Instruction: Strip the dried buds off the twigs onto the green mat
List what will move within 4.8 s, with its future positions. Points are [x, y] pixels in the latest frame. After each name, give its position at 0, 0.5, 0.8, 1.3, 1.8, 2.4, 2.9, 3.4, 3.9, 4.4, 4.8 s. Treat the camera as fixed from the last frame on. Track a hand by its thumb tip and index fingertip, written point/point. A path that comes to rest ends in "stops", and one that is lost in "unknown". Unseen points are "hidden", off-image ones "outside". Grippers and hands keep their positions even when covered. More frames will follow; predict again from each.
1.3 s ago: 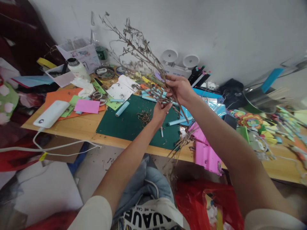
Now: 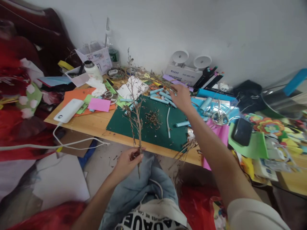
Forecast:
long branching dried twig with buds: [137, 114] [154, 97] [148, 94] [154, 78] [164, 75] [157, 72] [154, 73] [152, 72] [158, 73] [161, 73] [162, 75]
left hand: [144, 155]/[146, 150] [138, 142]/[140, 134] [142, 138]/[141, 131] [148, 128]/[150, 118] [147, 118]/[147, 113] [146, 118]/[149, 115] [144, 118]/[147, 115] [144, 118]/[146, 116] [146, 118]/[147, 117] stops
right hand: [169, 91]/[169, 88] [149, 128]/[149, 126] [145, 124]/[146, 124] [147, 124]/[146, 125] [153, 121]/[153, 123] [151, 122]/[149, 116] [151, 124]/[148, 125] [160, 120]/[158, 119] [154, 116]/[152, 115] [150, 120]/[149, 122] [150, 122]/[148, 123]

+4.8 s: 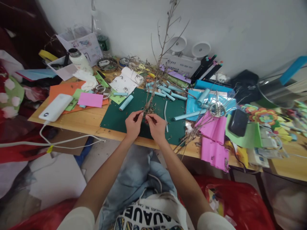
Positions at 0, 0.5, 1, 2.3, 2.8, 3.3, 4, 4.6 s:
long branching dried twig with buds: [158, 64] [156, 62] [151, 61] [148, 62] [148, 58] [160, 60] [153, 59] [153, 59]
left hand: [143, 114]/[143, 112] [143, 114]/[143, 111] [140, 114]/[142, 111] [141, 115]/[142, 111] [140, 113]/[140, 107] [143, 119]/[141, 112] [140, 115]/[138, 107] [137, 115]/[137, 108]
right hand: [147, 116]/[145, 117] [145, 119]/[142, 120] [143, 119]/[142, 119] [156, 111]/[153, 111] [158, 113]/[154, 110] [142, 110]/[142, 111] [147, 111]/[146, 112] [153, 109]/[152, 111]

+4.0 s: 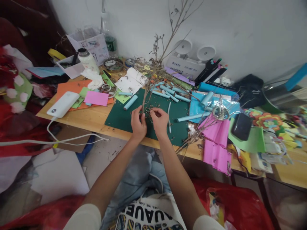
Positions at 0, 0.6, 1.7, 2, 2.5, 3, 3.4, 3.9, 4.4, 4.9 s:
long branching dried twig with buds: [161, 60] [160, 61] [171, 84] [168, 86] [151, 71] [147, 68] [150, 74] [151, 75] [153, 77] [153, 77]
left hand: [144, 115]/[143, 107] [142, 114]/[142, 108] [130, 121]/[132, 120] [128, 122]/[130, 121] [126, 119]/[128, 116] [122, 118]/[129, 113] [125, 117]/[127, 115] stops
right hand: [152, 111]/[151, 112] [158, 110]/[156, 111] [170, 101]/[166, 100] [173, 101]/[168, 101] [172, 103]/[170, 108] [162, 110]/[161, 113] [163, 114]/[159, 114] [168, 109]/[164, 107] [159, 107]/[156, 107] [160, 109]/[158, 105]

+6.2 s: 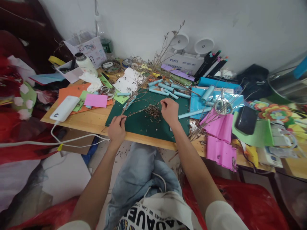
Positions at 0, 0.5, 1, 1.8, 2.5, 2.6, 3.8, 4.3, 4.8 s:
right hand: [162, 103]/[158, 104] [157, 106]/[154, 107] [161, 105]/[158, 105] [163, 100]/[159, 100] [150, 109]/[149, 109] [152, 107]/[150, 109] [155, 109]/[151, 110] [156, 109]/[153, 106] [155, 110]/[152, 109]

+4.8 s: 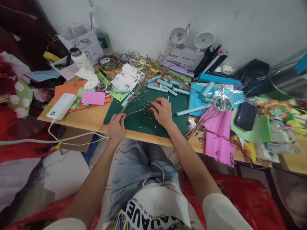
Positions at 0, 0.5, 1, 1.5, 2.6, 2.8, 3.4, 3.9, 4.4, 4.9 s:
right hand: [153, 107]/[151, 106] [156, 107]/[154, 104] [151, 109]/[150, 110] [151, 109]/[152, 106] [154, 107]/[151, 100] [148, 110]/[146, 107] [156, 105]/[153, 104] [145, 111]/[143, 109] [143, 110]/[140, 113] [154, 105]/[151, 103]

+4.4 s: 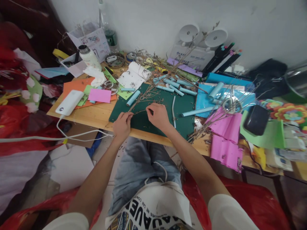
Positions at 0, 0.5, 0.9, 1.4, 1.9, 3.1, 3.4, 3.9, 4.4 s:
long branching dried twig with buds: [163, 75] [162, 74] [163, 75] [162, 76] [162, 74] [178, 71] [181, 75] stops
right hand: [148, 110]/[146, 112] [160, 105]/[157, 102] [142, 111]/[142, 112] [148, 107]/[145, 108] [145, 110]/[143, 112] [157, 106]/[155, 106] [153, 104]/[153, 107] [165, 100]/[161, 102] [159, 102]/[156, 104]

